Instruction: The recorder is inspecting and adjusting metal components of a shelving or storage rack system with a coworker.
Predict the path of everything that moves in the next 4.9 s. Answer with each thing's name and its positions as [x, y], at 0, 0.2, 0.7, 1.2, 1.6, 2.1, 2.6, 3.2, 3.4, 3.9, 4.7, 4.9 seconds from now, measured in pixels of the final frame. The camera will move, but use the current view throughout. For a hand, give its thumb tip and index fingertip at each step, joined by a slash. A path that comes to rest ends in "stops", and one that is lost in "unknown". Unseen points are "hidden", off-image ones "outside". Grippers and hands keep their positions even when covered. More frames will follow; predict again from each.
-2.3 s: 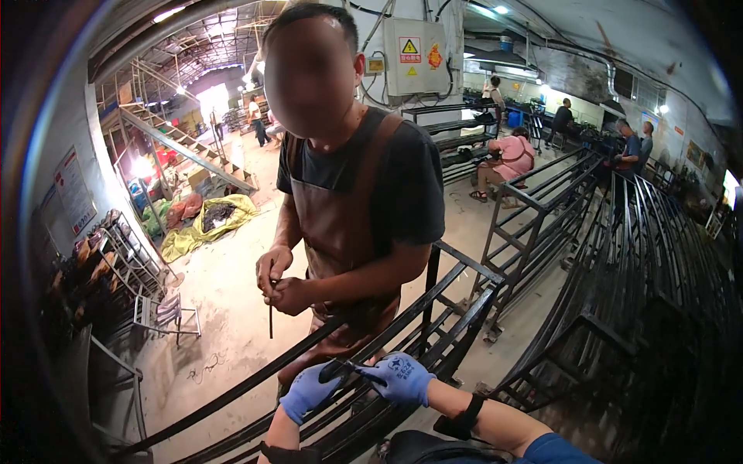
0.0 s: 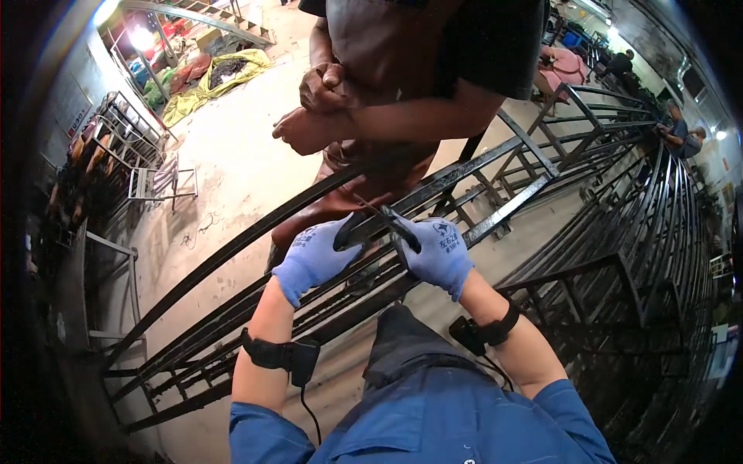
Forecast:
slim pointed metal scraper tool: [385, 219] [385, 215] [385, 223] [389, 222] [475, 190] [537, 121] [519, 130] [526, 128] [527, 125] [529, 119] hidden hidden
right hand: [396, 238]/[387, 215] [399, 231]/[391, 212] [395, 239]/[384, 209] [398, 244]/[386, 214] [472, 209]/[464, 184] [520, 139]/[502, 118] [504, 142]/[495, 128] [507, 143]/[501, 125] [515, 138]/[513, 117] [515, 132]/[498, 113] [603, 83]/[583, 53] [576, 71]/[552, 46]

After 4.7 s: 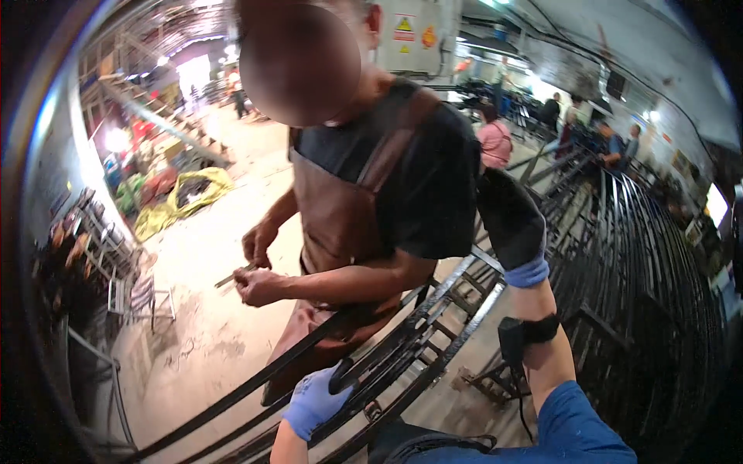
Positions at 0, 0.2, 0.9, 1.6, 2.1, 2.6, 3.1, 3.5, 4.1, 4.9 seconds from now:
slim pointed metal scraper tool: hidden hidden [396, 336] [186, 210] [211, 308] [345, 334] [378, 350] [366, 353] [355, 343] [299, 363]
left hand: [350, 387]/[344, 366] [350, 388]/[342, 364] [350, 386]/[344, 369] [349, 380]/[341, 360] [354, 380]/[349, 366] [348, 380]/[343, 370] [342, 376]/[341, 364] [345, 376]/[343, 364] [287, 419]/[285, 399] [288, 419]/[285, 399]
right hand: [520, 199]/[499, 177] [495, 199]/[471, 180] [398, 348]/[387, 340] [201, 231]/[202, 231] [239, 321]/[227, 304] [362, 348]/[349, 330] [383, 369]/[370, 357] [378, 372]/[370, 358] [348, 366]/[340, 353] [306, 382]/[300, 369]

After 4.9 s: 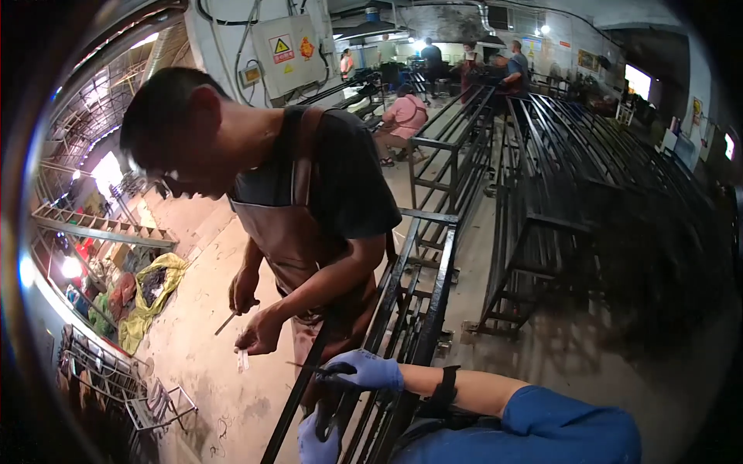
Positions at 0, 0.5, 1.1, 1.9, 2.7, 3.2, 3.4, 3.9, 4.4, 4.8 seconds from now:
slim pointed metal scraper tool: [316, 369] [341, 347] [386, 321] [386, 327] [376, 330] stops
left hand: [333, 421]/[322, 406] [372, 384]/[360, 373] [416, 374]/[398, 348] [378, 357]/[368, 342] [381, 357]/[371, 345] [378, 357]/[373, 352] stops
right hand: [330, 381]/[320, 374] [353, 353]/[343, 348] [398, 334]/[391, 326] [392, 336]/[388, 328] [392, 342]/[384, 334] stops

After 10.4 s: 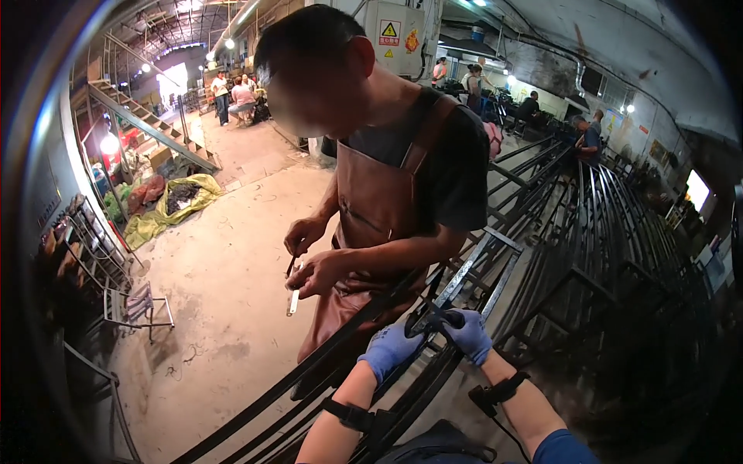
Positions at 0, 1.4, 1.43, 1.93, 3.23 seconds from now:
slim pointed metal scraper tool: [441, 311] [441, 315] [441, 314] [443, 322] [517, 287]
left hand: [422, 335]/[413, 328] [451, 362]/[445, 352] [449, 362]/[443, 351] [458, 363]/[447, 355] [477, 340]/[469, 325]
right hand: [441, 320]/[439, 318] [448, 324]/[447, 320] [448, 324]/[447, 320] [448, 329]/[453, 326] [517, 291]/[512, 292]

